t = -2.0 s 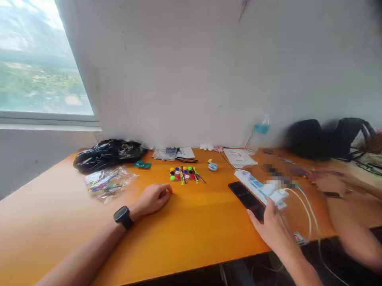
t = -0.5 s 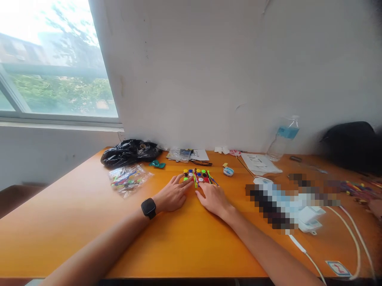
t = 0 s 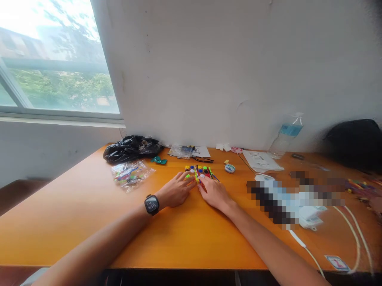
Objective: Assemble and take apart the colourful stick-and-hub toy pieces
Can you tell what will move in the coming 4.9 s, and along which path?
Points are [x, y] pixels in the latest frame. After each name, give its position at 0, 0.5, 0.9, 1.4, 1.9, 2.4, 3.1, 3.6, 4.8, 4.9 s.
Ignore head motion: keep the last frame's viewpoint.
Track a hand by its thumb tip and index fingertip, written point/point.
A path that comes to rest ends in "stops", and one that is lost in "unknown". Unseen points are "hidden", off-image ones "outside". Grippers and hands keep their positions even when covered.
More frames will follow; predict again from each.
red stick: hidden hidden [201, 189] [196, 182] [188, 189] [188, 189] [190, 191] [197, 191] [195, 194] [193, 193]
left hand: [188, 191]/[198, 185] [192, 194]/[194, 196] [191, 196]/[196, 198] [192, 193]/[191, 192] [190, 190]/[189, 191] [191, 193]/[193, 192] [192, 195]/[191, 197] [191, 186]/[193, 182] [193, 195]/[193, 196] [193, 195]/[190, 195]
right hand: [200, 184]/[198, 180] [202, 182]/[199, 183] [202, 183]/[199, 185] [200, 178]/[198, 181] [195, 187]/[193, 189] [191, 188]/[191, 185] [192, 189]/[191, 187] [196, 179]/[196, 184] [202, 183]/[198, 178] [202, 183]/[198, 178]

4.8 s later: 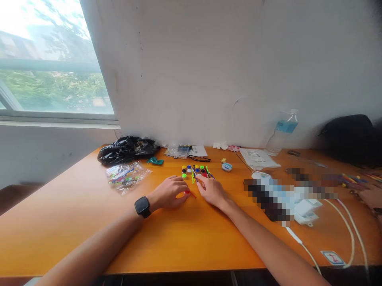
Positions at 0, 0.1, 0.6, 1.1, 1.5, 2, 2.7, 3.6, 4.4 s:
red round hub: [187, 191] [185, 192] [178, 187] [171, 183] [166, 179] stops
red stick: [191, 194] [189, 193] [179, 187] [163, 177] stops
white round hub: [189, 170] [189, 170] [189, 170] [189, 170] hidden hidden hidden [187, 197] [187, 199]
left hand: [190, 195]/[190, 196] [189, 196]/[186, 195] [170, 179]/[174, 181] [184, 188]/[194, 178] [194, 186]/[197, 175] [194, 185]/[194, 183] [192, 185]/[195, 184] [186, 201]/[188, 201] [188, 204]/[189, 203]
right hand: [199, 183]/[195, 177] [199, 183]/[195, 177] [197, 184]/[195, 178] [196, 184]/[195, 178] [197, 184]/[196, 181] [197, 184]/[197, 182] [198, 184]/[197, 184] [199, 181]/[199, 182] [197, 183]/[195, 186]

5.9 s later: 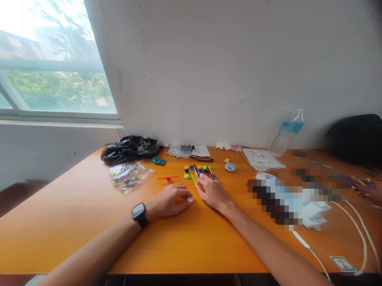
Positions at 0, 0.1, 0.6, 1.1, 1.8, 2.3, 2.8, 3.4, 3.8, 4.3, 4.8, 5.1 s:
white stick: hidden hidden [197, 175] [194, 170] [194, 188] [190, 192] [189, 194] [190, 194] [191, 194] [194, 199] [194, 199] [191, 196]
left hand: [190, 201]/[191, 202] [190, 202]/[191, 202] [190, 201]/[194, 197] [190, 195]/[193, 181] [188, 191]/[191, 192] [191, 195]/[193, 195] [191, 196]/[191, 195] [190, 201]/[191, 200] [191, 202]/[191, 199] [189, 190]/[193, 181] [192, 196]/[195, 190] [192, 199]/[197, 191]
right hand: [197, 185]/[197, 184] [196, 186]/[198, 186] [198, 183]/[198, 179] [202, 174]/[200, 176] [197, 186]/[197, 186] [191, 190]/[193, 191] [191, 190]/[194, 192] [191, 191]/[193, 193] [191, 188]/[194, 191] [201, 172]/[200, 186] [196, 180]/[200, 188] [196, 180]/[200, 189]

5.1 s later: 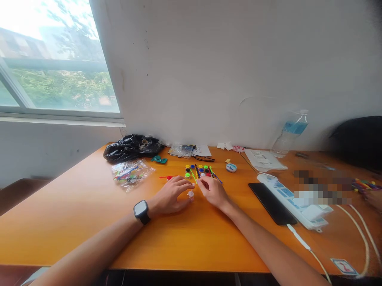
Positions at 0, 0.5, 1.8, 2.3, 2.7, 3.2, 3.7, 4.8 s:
white round hub: [191, 194] [190, 193] hidden [174, 181] [172, 179] [170, 177] stops
white stick: [192, 195] [193, 190] [177, 174] [179, 176] [177, 174] [171, 175] stops
left hand: [193, 198]/[198, 190] [191, 196]/[195, 196] [173, 180]/[178, 178] [177, 179]/[179, 177] [174, 178]/[178, 176] [190, 197]/[196, 179] [191, 196]/[192, 174] [189, 197]/[189, 177]
right hand: [197, 179]/[201, 188] [197, 180]/[201, 190] [196, 188]/[194, 185] [195, 191]/[191, 185] [197, 188]/[193, 184] [200, 185]/[198, 188] [203, 181]/[197, 184] [197, 184]/[196, 188]

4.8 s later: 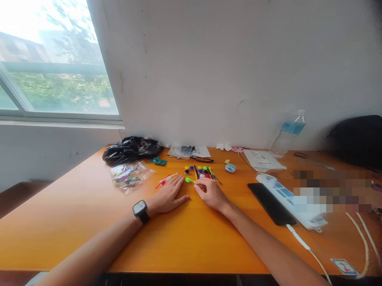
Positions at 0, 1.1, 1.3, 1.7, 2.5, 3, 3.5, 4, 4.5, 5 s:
lime green round hub: [187, 180] hidden hidden hidden [190, 198] stops
lime green stick: [195, 183] [194, 195] [197, 194] [189, 195] [192, 195] [188, 198] [189, 199] [187, 200] [191, 200] [191, 200]
left hand: [189, 198]/[188, 178] [190, 196]/[192, 194] [191, 197]/[193, 194] [189, 196]/[192, 192] [190, 201]/[187, 201] [190, 200]/[189, 200] [191, 202]/[189, 204] [192, 200]/[189, 197] [184, 183]/[186, 182] [189, 191]/[190, 186]
right hand: [196, 185]/[195, 189] [198, 186]/[205, 192] [197, 190]/[201, 192] [195, 195]/[194, 196] [194, 196]/[191, 195] [195, 196]/[192, 197] [194, 197]/[194, 198] [193, 191]/[194, 193] [200, 176]/[201, 184] [200, 187]/[196, 187]

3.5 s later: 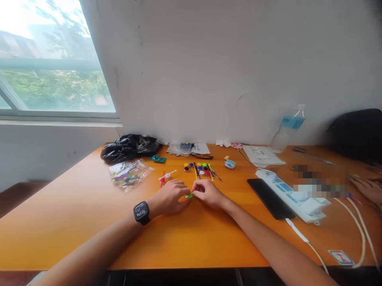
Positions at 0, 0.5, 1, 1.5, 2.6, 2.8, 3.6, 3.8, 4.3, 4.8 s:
lime green round hub: [190, 195] [190, 195] [189, 195] [189, 195] [189, 195] [189, 195] [182, 190] [175, 182] [171, 177] [172, 177]
lime green stick: [189, 196] [187, 196] [192, 197] [192, 197] [192, 197] [192, 197] [186, 187] [177, 178] [174, 175] [174, 175]
yellow stick: [196, 171] [196, 171] [196, 171] [196, 171] [200, 188] [199, 189] [192, 192] [191, 193] [191, 188] [192, 190]
left hand: [191, 198]/[189, 200] [192, 197]/[190, 194] [184, 180]/[186, 179] [189, 188]/[190, 183] [189, 187]/[191, 186] [189, 188]/[192, 186] [186, 191]/[186, 192] [178, 182]/[178, 181] [172, 179]/[174, 173] [186, 190]/[183, 195]
right hand: [195, 194]/[195, 195] [193, 188]/[194, 190] [200, 173]/[201, 181] [200, 184]/[196, 183] [201, 184]/[196, 184] [201, 184]/[197, 186] [198, 187]/[200, 189] stops

